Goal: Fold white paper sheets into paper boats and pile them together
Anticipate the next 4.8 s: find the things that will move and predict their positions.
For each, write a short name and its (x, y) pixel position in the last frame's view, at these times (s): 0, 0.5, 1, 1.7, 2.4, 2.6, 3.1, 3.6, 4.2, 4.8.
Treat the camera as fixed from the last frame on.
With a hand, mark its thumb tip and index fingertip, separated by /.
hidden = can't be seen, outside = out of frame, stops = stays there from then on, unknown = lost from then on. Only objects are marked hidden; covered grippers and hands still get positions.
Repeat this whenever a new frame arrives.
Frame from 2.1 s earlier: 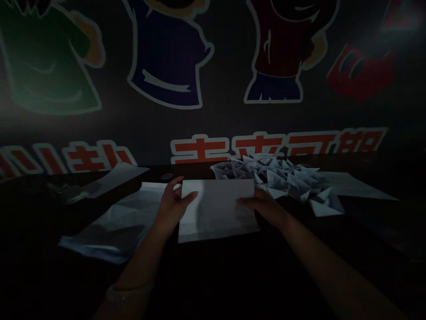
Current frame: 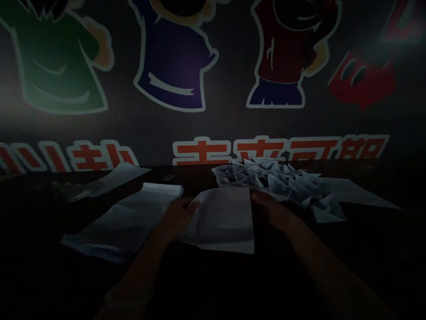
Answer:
white paper sheet: (221, 220) (225, 206) (223, 216) (210, 240) (222, 200) (222, 199) (223, 196) (219, 221) (216, 227) (219, 226)
left hand: (201, 201)/(201, 203) (205, 201)/(210, 197) (209, 211)/(215, 207) (211, 215)/(217, 206) (207, 209)/(207, 203) (208, 223)/(208, 200) (203, 201)/(204, 205) (202, 227)/(197, 226) (215, 236)/(216, 239) (212, 236)/(213, 237)
right hand: (252, 194)/(240, 194) (244, 198)/(241, 194) (245, 202)/(234, 200) (229, 232)/(222, 227) (242, 203)/(237, 197) (246, 217)/(237, 198) (242, 205)/(240, 208) (239, 222)/(239, 218) (231, 234)/(227, 238) (230, 236)/(229, 234)

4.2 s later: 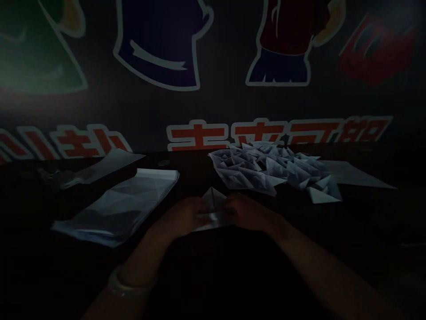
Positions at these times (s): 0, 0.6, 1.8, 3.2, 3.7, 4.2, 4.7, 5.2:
white paper sheet: (212, 210) (215, 209) (215, 212) (204, 218) (212, 206) (212, 207) (212, 206) (214, 202)
left hand: (211, 218)/(212, 221) (208, 219)/(210, 220) (189, 212)/(189, 214) (199, 217)/(196, 200) (208, 226)/(209, 221) (195, 217)/(202, 216) (202, 221)/(203, 223) (206, 211)/(206, 215)
right hand: (227, 216)/(223, 220) (226, 218)/(225, 217) (236, 205)/(239, 203) (226, 223)/(222, 216) (230, 218)/(226, 222) (233, 210)/(228, 211) (224, 219)/(223, 219) (224, 209)/(222, 213)

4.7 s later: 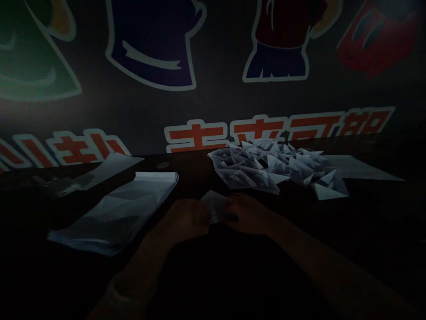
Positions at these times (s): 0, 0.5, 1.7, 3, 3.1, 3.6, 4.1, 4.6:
white paper sheet: (214, 207) (215, 203) (219, 202) (213, 178) (215, 178) (234, 165) (252, 176) (242, 169)
left hand: (203, 224)/(204, 225) (207, 213)/(208, 217) unknown
right hand: (226, 221)/(225, 221) (226, 210)/(224, 214) (237, 212)/(235, 211) (220, 197)/(223, 203) (226, 194)/(230, 200) (246, 171)/(248, 173) (232, 185)/(231, 186) (233, 180)/(231, 182)

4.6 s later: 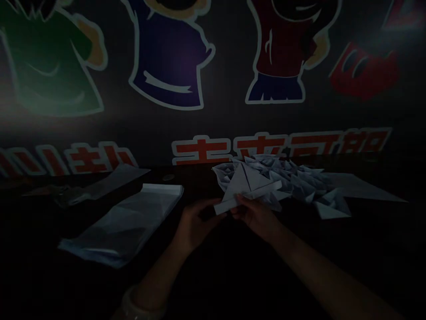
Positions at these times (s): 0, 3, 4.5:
white paper sheet: (246, 185) (219, 201) (219, 220)
left hand: (224, 216)/(222, 201) (239, 237)/(239, 238) (212, 243)/(215, 245)
right hand: (237, 195)/(235, 198) (228, 218)/(228, 228) (246, 238)/(240, 244)

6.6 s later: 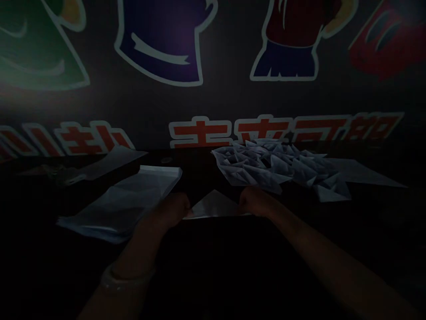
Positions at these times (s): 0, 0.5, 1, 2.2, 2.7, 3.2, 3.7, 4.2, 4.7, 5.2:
white paper sheet: (215, 206) (218, 205) (217, 204) (216, 202) (238, 174) (258, 177) (273, 178) (270, 195) (269, 190) (265, 179)
left hand: (187, 214)/(190, 215) (217, 213)/(209, 221) (212, 216)/(210, 220) (205, 209)/(203, 216) (205, 183)/(213, 184) (221, 196)/(219, 188) (218, 196)/(220, 189) (219, 200)/(223, 196) (216, 193)/(217, 193) (221, 195)/(222, 191)
right hand: (238, 213)/(242, 213) (239, 214)/(233, 218) (224, 216)/(230, 215) (235, 211)/(238, 209) (216, 210)/(210, 201) (225, 193)/(223, 198) (231, 191)/(230, 191) (234, 199)/(231, 194) (233, 190)/(228, 193) (232, 189)/(231, 190)

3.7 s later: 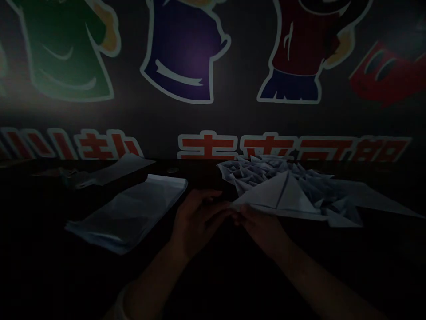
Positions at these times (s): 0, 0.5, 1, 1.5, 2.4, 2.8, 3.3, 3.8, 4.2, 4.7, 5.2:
white paper sheet: (282, 197) (280, 216) (277, 209) (274, 198) (266, 188) (267, 191) (264, 202) (265, 200) (266, 191) (262, 194) (228, 177)
left hand: (226, 212)/(229, 205) (228, 216)/(231, 212) (224, 208)/(225, 208) (229, 211)/(230, 207) (228, 212)/(230, 214) (229, 213)/(230, 216) (227, 218)/(229, 224) (224, 222)/(228, 221) (229, 216)/(234, 211) (228, 211)/(230, 218) (206, 191)/(204, 192)
right hand: (240, 208)/(238, 207) (243, 217)/(240, 211) (241, 207)/(236, 209) (241, 206)/(239, 207) (237, 205)/(238, 205) (239, 202)/(239, 204) (243, 212)/(239, 217) (239, 214)/(239, 215) (242, 200)/(242, 203) (238, 203)/(236, 206) (264, 184)/(264, 185)

